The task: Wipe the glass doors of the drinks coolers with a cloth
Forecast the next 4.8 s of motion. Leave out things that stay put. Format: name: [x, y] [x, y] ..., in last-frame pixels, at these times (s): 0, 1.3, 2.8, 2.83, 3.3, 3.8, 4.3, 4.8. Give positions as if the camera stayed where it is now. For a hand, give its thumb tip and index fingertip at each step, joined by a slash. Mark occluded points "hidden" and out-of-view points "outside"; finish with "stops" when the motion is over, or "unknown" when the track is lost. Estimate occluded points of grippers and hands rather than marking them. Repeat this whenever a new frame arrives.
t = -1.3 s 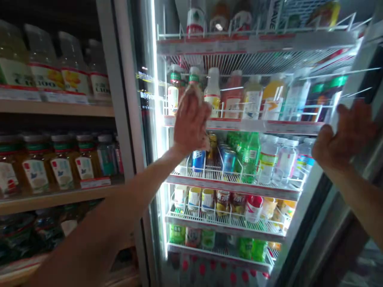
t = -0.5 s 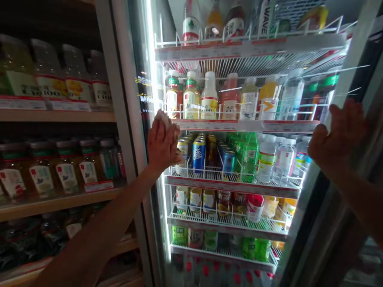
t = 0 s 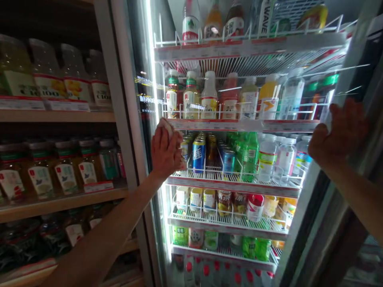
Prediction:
crumpled beige cleaning cloth: [170, 139] [170, 122] [174, 113] [185, 120] [189, 131] [162, 133] [169, 160] [194, 141]
left hand: [184, 155]/[185, 139] [190, 139]/[189, 123] [194, 130]/[192, 112] [198, 136]/[197, 118] [202, 149]/[204, 134] [180, 150]/[178, 134] [179, 173]/[181, 162] [206, 156]/[208, 140]
right hand: [316, 127]/[329, 106] [319, 127]/[333, 106] [324, 128]/[335, 108] [323, 128]/[335, 108] [321, 130]/[333, 109] [318, 131]/[331, 110] [316, 134]/[331, 110] [320, 129]/[329, 111]

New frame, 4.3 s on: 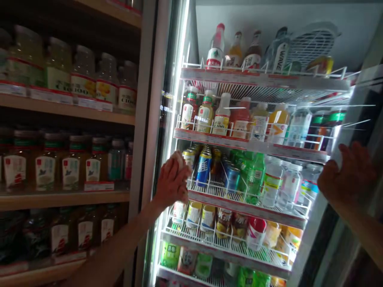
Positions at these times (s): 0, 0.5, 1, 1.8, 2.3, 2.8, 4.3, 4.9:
crumpled beige cleaning cloth: [178, 169] [206, 154] [251, 141] [266, 129] [249, 118] [219, 96] [212, 109] [196, 128]
left hand: [186, 184]/[190, 173] [216, 170]/[221, 155] [262, 161]/[267, 145] [279, 151]/[288, 137] [264, 139]/[270, 124] [235, 107]/[234, 93] [225, 123]/[227, 108] [208, 134]/[206, 118]
right hand: [325, 164]/[341, 144] [330, 161]/[339, 144] [332, 159]/[338, 144] [330, 160]/[337, 143] [317, 160]/[333, 144] [309, 165]/[322, 149] [310, 169]/[322, 153] [309, 170]/[321, 154]

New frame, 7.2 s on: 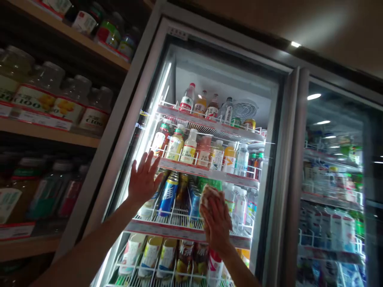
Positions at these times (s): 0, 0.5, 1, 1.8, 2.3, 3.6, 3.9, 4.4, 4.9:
crumpled beige cleaning cloth: [214, 203] [215, 163] [203, 154] [255, 169] [261, 186] [215, 215] [240, 220] [206, 228] [210, 222]
right hand: [212, 213]/[206, 200] [214, 174]/[210, 163] [204, 167]/[199, 156] [238, 173]/[238, 162] [243, 192]/[245, 180] [208, 232]/[206, 216] [226, 232]/[226, 218] [200, 242]/[195, 228] [208, 240]/[203, 227]

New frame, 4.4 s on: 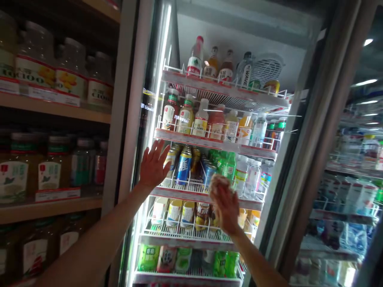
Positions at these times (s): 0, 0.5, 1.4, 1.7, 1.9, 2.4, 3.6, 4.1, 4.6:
crumpled beige cleaning cloth: [220, 191] [224, 187] [175, 201] [213, 156] [196, 201] [223, 204] hidden hidden hidden
metal-framed glass cooler door: [206, 180] [206, 180] [206, 180] [206, 180] [206, 180] [206, 180] [204, 197] [215, 242] hidden
left hand: [170, 161]/[170, 146] [170, 162]/[170, 146] [149, 186]/[153, 173] [150, 187]/[152, 173] [150, 187]/[153, 173] [197, 190]/[203, 177] [293, 228]/[281, 219] unknown
right hand: [216, 203]/[210, 192] [223, 201]/[218, 191] [180, 206]/[171, 201] [207, 174]/[200, 164] [205, 204]/[196, 200] [236, 200]/[227, 193] unknown

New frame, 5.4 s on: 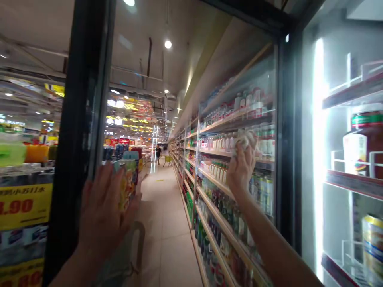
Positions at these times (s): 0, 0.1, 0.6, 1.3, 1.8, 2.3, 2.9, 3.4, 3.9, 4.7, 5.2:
crumpled beige cleaning cloth: [245, 147] [213, 156] [194, 166] [248, 188] [255, 217] [265, 230] [259, 250] [217, 241] [180, 241] [232, 192] [216, 215]
metal-framed glass cooler door: [194, 227] [200, 222] [199, 230] [199, 274] [191, 276] [192, 284] [188, 284] [187, 283] [194, 283] [193, 271] [202, 250]
left hand: [137, 194]/[121, 168] [157, 175]/[142, 151] [158, 172]/[146, 151] [158, 211]/[147, 189] [147, 271]/[147, 244] outside/[144, 260] outside/[143, 265] [143, 285]/[145, 255] [142, 279]/[144, 251] [157, 261]/[158, 240] [225, 227]/[220, 205]
right hand: [232, 159]/[236, 145] [209, 175]/[204, 158] [195, 184]/[188, 169] [235, 207]/[237, 189] [237, 226]/[243, 208] [249, 235]/[255, 216] [244, 259]/[251, 238] [212, 267]/[207, 243] [183, 261]/[169, 249] [222, 211]/[219, 194] [243, 213]/[242, 196]

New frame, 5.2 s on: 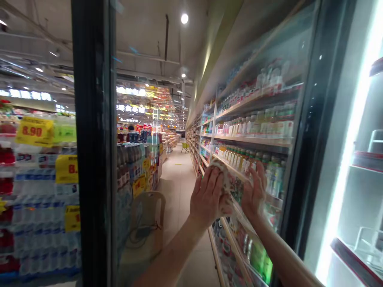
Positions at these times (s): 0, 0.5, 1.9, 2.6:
crumpled beige cleaning cloth: [219, 183] [169, 160] [193, 154] [205, 168]
left hand: [227, 194]/[223, 176] [176, 169]/[170, 150] [194, 160]/[193, 143] [203, 173]/[206, 158]
right hand: [245, 185]/[246, 171] [242, 183]/[249, 167] [233, 182]/[242, 167] [234, 181]/[242, 166]

